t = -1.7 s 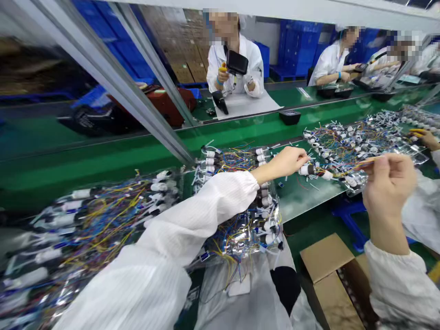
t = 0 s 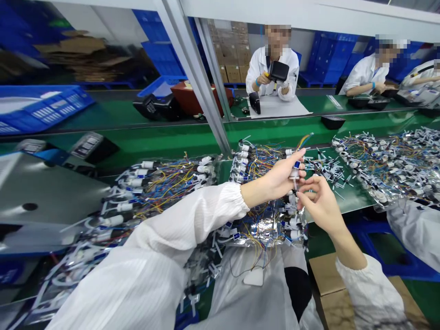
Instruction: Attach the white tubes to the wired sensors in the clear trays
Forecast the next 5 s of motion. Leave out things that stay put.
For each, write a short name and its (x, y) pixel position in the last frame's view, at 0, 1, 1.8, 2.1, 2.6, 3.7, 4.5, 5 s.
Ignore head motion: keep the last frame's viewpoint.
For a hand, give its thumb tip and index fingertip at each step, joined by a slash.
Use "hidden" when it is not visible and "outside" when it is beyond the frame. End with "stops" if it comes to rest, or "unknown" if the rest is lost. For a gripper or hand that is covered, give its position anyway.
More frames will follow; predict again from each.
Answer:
left hand: (310, 150)/(301, 163) (196, 155)/(201, 154) (292, 170)/(293, 170) (292, 175)/(293, 175) (280, 186)/(283, 184) (291, 180)/(290, 177) (291, 181)/(290, 179) (291, 183)/(291, 181)
right hand: (295, 192)/(305, 185) (312, 180)/(315, 181) (309, 181)/(313, 179) (307, 181)/(307, 180) (290, 183)/(287, 182) (292, 181)/(296, 182) (293, 180)/(293, 182) (293, 182)/(296, 188)

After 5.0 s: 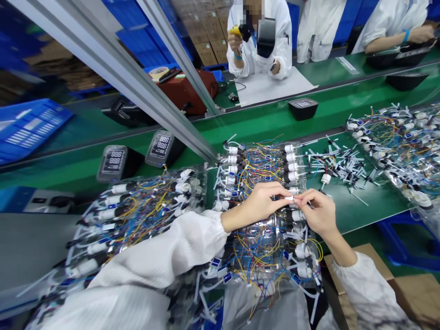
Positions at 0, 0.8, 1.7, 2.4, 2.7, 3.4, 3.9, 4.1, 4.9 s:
white cylindrical sensor with wires and tubes: (326, 179) (326, 179) (326, 179) (337, 192) (382, 217) (297, 188) (294, 192) (289, 190) (290, 191)
left hand: (294, 202)/(294, 198) (291, 201)/(293, 196) (287, 203)/(291, 195) (317, 199)/(320, 199) (360, 202)/(360, 194) (203, 132)/(193, 127) (237, 152)/(238, 144) (227, 149)/(225, 136) (285, 188)/(285, 181)
right hand: (296, 199)/(301, 207) (296, 199)/(301, 203) (323, 200)/(323, 194) (340, 210)/(344, 211) (428, 233)/(421, 219) (313, 186)/(315, 186) (316, 184)/(317, 184) (314, 187)/(313, 182) (289, 186)/(286, 186)

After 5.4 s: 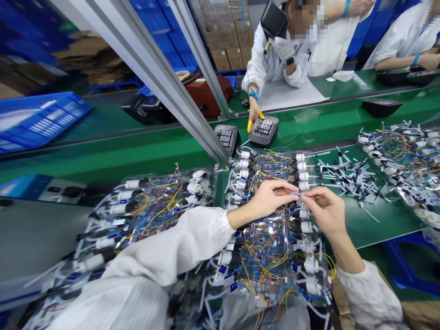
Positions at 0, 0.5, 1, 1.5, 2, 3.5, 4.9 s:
white cylindrical sensor with wires and tubes: hidden hidden hidden hidden hidden (381, 216) (407, 229)
left hand: (300, 199)/(298, 191) (300, 199)/(299, 192) (298, 201)/(303, 198) (299, 201)/(301, 197) (299, 204)/(303, 200) (305, 185)/(308, 179) outside/(436, 175)
right hand: (302, 198)/(304, 195) (302, 198)/(306, 197) (302, 200)/(306, 206) (303, 200)/(310, 203) (302, 201)/(307, 207) outside outside

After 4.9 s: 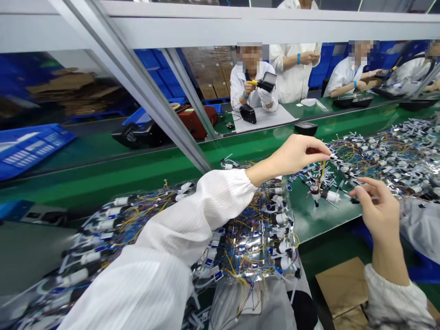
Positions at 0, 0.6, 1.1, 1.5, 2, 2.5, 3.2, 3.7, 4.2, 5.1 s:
white cylindrical sensor with wires and tubes: (331, 195) (323, 187) (293, 156) (279, 153) (280, 184) (274, 183) (267, 181) (273, 184) (271, 177) (270, 178)
left hand: (330, 157)/(331, 157) (325, 143)/(324, 142) (309, 74)/(302, 81) (291, 67)/(280, 75) (294, 118)/(284, 124) (285, 212)/(288, 198) (160, 139)/(173, 143) (247, 162)/(246, 158) (268, 176)/(268, 171) (269, 180)/(270, 176)
right hand: (354, 188)/(357, 179) (374, 168)/(375, 171) (388, 171)/(391, 175) (348, 171)/(349, 171) (268, 190)/(269, 182) (280, 190)/(281, 186) (279, 182)/(282, 182) (296, 189)/(296, 185) (274, 176)/(277, 173) (271, 177)/(276, 176)

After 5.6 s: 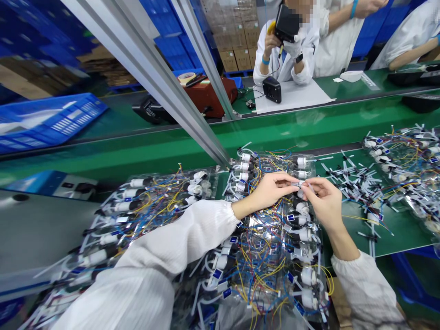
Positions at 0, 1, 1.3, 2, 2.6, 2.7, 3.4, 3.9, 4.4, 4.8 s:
white cylindrical sensor with wires and tubes: hidden hidden hidden hidden hidden (334, 214) (333, 206) (423, 189) (404, 94) (301, 169)
left hand: (300, 189)/(300, 183) (299, 190)/(303, 185) (299, 190)/(303, 186) (300, 187)/(303, 184) (298, 200)/(298, 195) (299, 204)/(299, 201) (311, 184)/(313, 177) outside unknown
right hand: (302, 187)/(305, 184) (304, 187)/(308, 182) (304, 187)/(308, 182) (304, 187)/(306, 180) (318, 203)/(313, 194) (342, 209)/(342, 195) (332, 212)/(335, 210) (410, 206)/(417, 185) (372, 209)/(366, 204) outside

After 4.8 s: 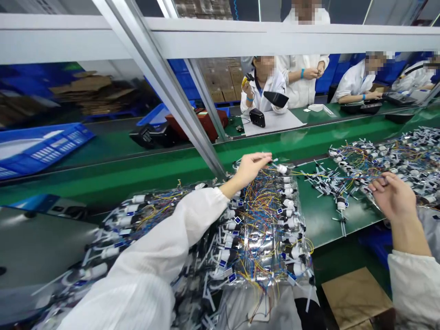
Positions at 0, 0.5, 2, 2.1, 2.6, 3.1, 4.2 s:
white cylindrical sensor with wires and tubes: (283, 170) (279, 169) (285, 173) (286, 179) stops
left hand: (273, 157)/(272, 158) (278, 161)/(279, 160) (204, 124)/(201, 123) (212, 133)/(209, 133) (283, 166)/(281, 163) (285, 174)/(284, 171) (286, 176)/(288, 175)
right hand: (385, 174)/(384, 178) (366, 159)/(367, 157) (301, 169)/(302, 170) (298, 175)/(300, 177) (297, 171)/(302, 167) (287, 175)/(290, 169) (288, 176)/(292, 176)

